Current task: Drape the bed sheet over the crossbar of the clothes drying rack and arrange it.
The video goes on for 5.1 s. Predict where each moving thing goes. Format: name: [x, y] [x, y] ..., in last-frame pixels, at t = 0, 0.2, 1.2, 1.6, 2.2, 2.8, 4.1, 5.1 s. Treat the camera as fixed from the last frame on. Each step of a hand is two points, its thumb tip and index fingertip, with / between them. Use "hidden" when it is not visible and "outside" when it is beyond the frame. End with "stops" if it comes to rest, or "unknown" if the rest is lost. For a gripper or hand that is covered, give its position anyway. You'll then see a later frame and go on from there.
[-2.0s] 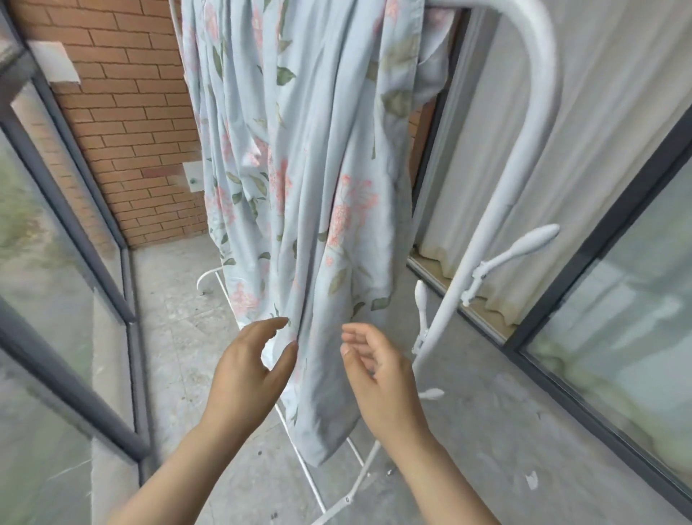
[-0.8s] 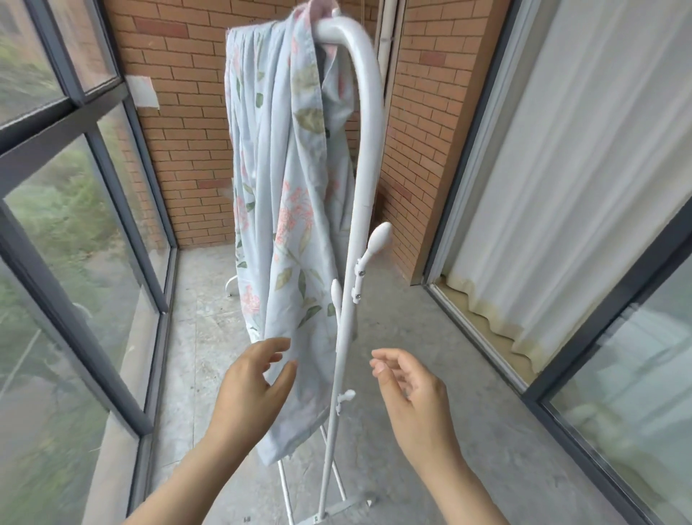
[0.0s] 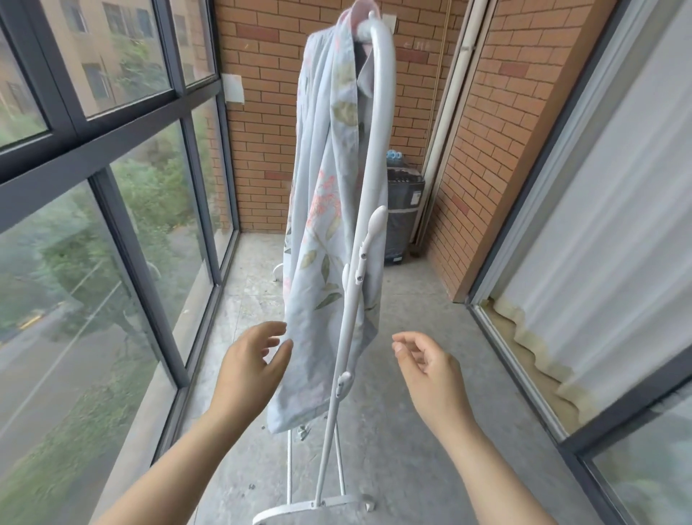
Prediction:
light blue floral bed sheet: [330, 217] [330, 217] [351, 234] [337, 229] [332, 224] [327, 236] [326, 272] [306, 311]
left hand: [289, 341]/[288, 327] [297, 308]/[293, 306] [281, 283]/[282, 284] [340, 247]/[326, 246] [270, 223]/[276, 247] [222, 316]/[232, 303] [279, 414]/[280, 429] [274, 437]/[277, 427]
right hand: [399, 345]/[391, 340] [399, 305]/[394, 302] [422, 263]/[427, 280] [400, 273]/[405, 287] [405, 272]/[400, 288] [420, 320]/[426, 293] [373, 395]/[381, 381] [344, 408]/[350, 397]

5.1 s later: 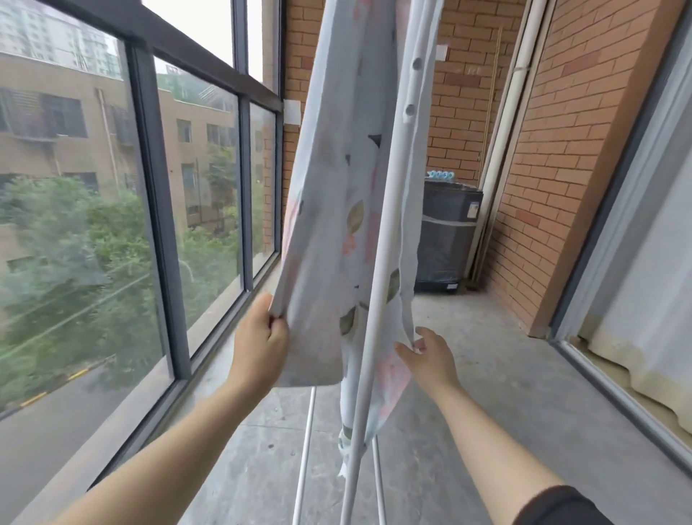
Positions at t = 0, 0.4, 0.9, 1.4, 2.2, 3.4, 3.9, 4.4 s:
light blue floral bed sheet: [346, 200] [348, 217] [376, 238] [385, 262] [382, 283] [378, 310] [376, 326] [367, 340]
left hand: [276, 322]/[283, 315] [287, 321]/[272, 315] [305, 382]/[301, 391] [297, 427]/[287, 441] [299, 493]/[289, 515] outside outside outside
right hand: [396, 344]/[405, 335] [416, 352]/[415, 371] [420, 400]/[425, 418] [410, 435]/[407, 446] [390, 490]/[394, 518] [374, 521]/outside outside outside

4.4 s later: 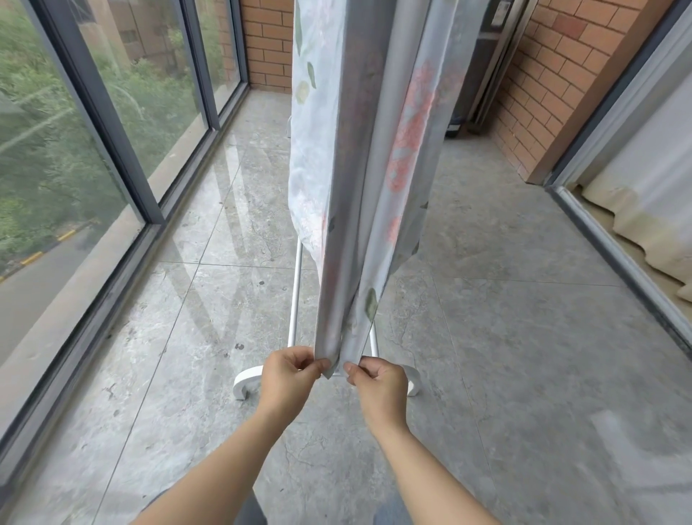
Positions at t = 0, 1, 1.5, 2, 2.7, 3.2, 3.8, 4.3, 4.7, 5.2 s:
light blue floral bed sheet: [368, 152] [367, 155] outside stops
left hand: [327, 362]/[328, 373] [325, 378]/[327, 377] [333, 365]/[329, 349] unknown
right hand: [346, 364]/[354, 383] [337, 379]/[337, 388] [401, 362]/[404, 349] unknown

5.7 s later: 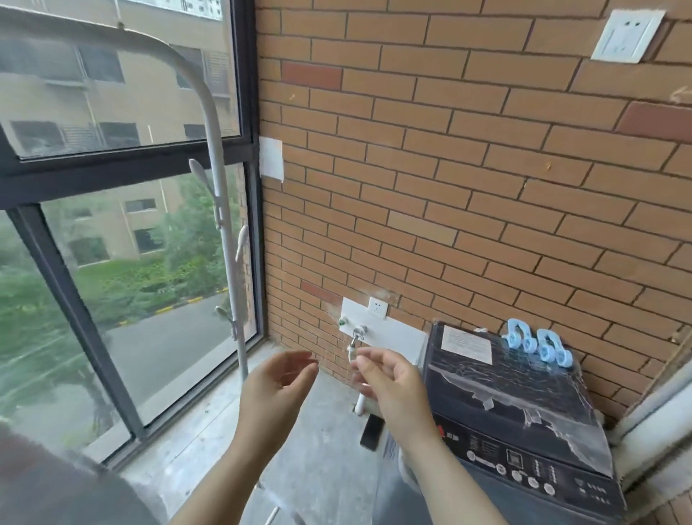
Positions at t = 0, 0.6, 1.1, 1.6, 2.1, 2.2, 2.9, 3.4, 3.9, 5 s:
left hand: [315, 368]/[315, 356] [324, 268]/[324, 261] [296, 249]/[292, 245] [256, 225]/[252, 220] [238, 238]/[233, 234] [239, 239]/[233, 236] [204, 233]/[199, 229] [230, 246]/[225, 244] [259, 277]/[257, 276] [214, 457]/[211, 461]
right hand: [360, 360]/[355, 354] [342, 260]/[338, 259] [301, 238]/[298, 238] [260, 215]/[257, 214] [236, 227]/[233, 227] [236, 229]/[233, 229] [191, 226]/[187, 227] [205, 248]/[201, 252] [220, 264]/[217, 267] [181, 419]/[176, 422]

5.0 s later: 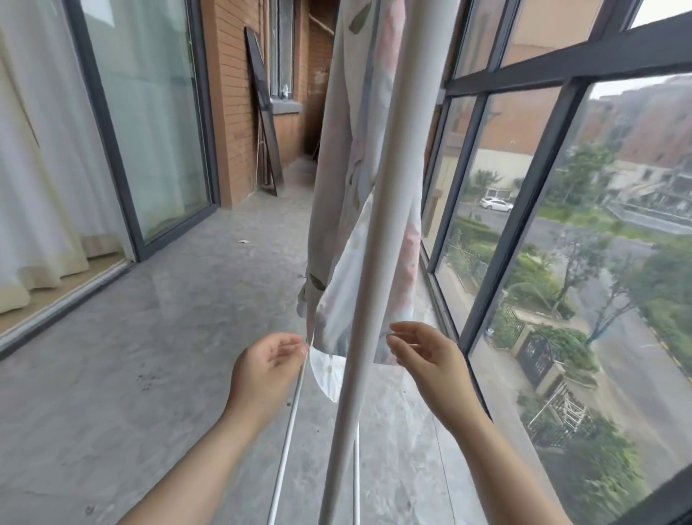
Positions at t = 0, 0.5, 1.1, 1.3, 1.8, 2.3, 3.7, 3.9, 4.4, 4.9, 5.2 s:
light blue floral bed sheet: [357, 184] [357, 184] [357, 184] [357, 184] [364, 204] [376, 213] [372, 210] [369, 220] [363, 262] [358, 305] [342, 329]
left hand: [304, 350]/[304, 342] [292, 382]/[291, 376] [285, 373]/[283, 369] [280, 358]/[279, 354] [283, 355]/[283, 350] [300, 335]/[302, 330] [299, 317]/[302, 319] [292, 322]/[291, 330] [293, 365]/[301, 362] [296, 426]/[291, 423] [260, 445]/[267, 437]
right hand: [390, 340]/[388, 328] [353, 369]/[349, 358] [323, 327]/[330, 285] [316, 305]/[319, 262] [357, 293]/[365, 296] [439, 319]/[433, 330] [421, 346]/[423, 362] [432, 354]/[435, 371] [420, 388]/[438, 412] [404, 414]/[416, 437] [391, 448]/[403, 468]

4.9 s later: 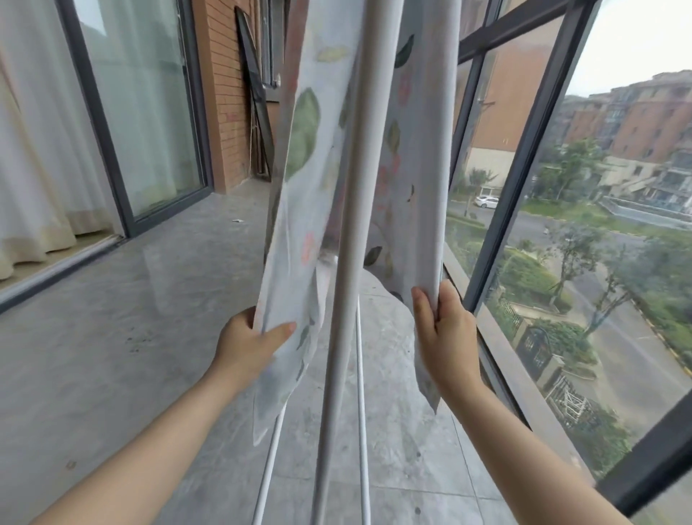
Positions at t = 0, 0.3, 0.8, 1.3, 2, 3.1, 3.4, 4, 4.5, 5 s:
light blue floral bed sheet: [362, 168] [346, 191] [357, 209] [355, 222] [356, 256] [351, 284] [345, 287] [336, 278] [342, 270] [349, 243]
left hand: [295, 320]/[289, 313] [255, 337]/[263, 331] [257, 387]/[254, 410] [278, 418]/[281, 430] [301, 488]/[281, 512] outside outside outside outside outside
right hand: [418, 291]/[432, 315] [405, 326]/[418, 350] [400, 395]/[421, 424] [384, 440]/[406, 477] [369, 504]/[361, 520] outside outside outside outside outside/[368, 516]

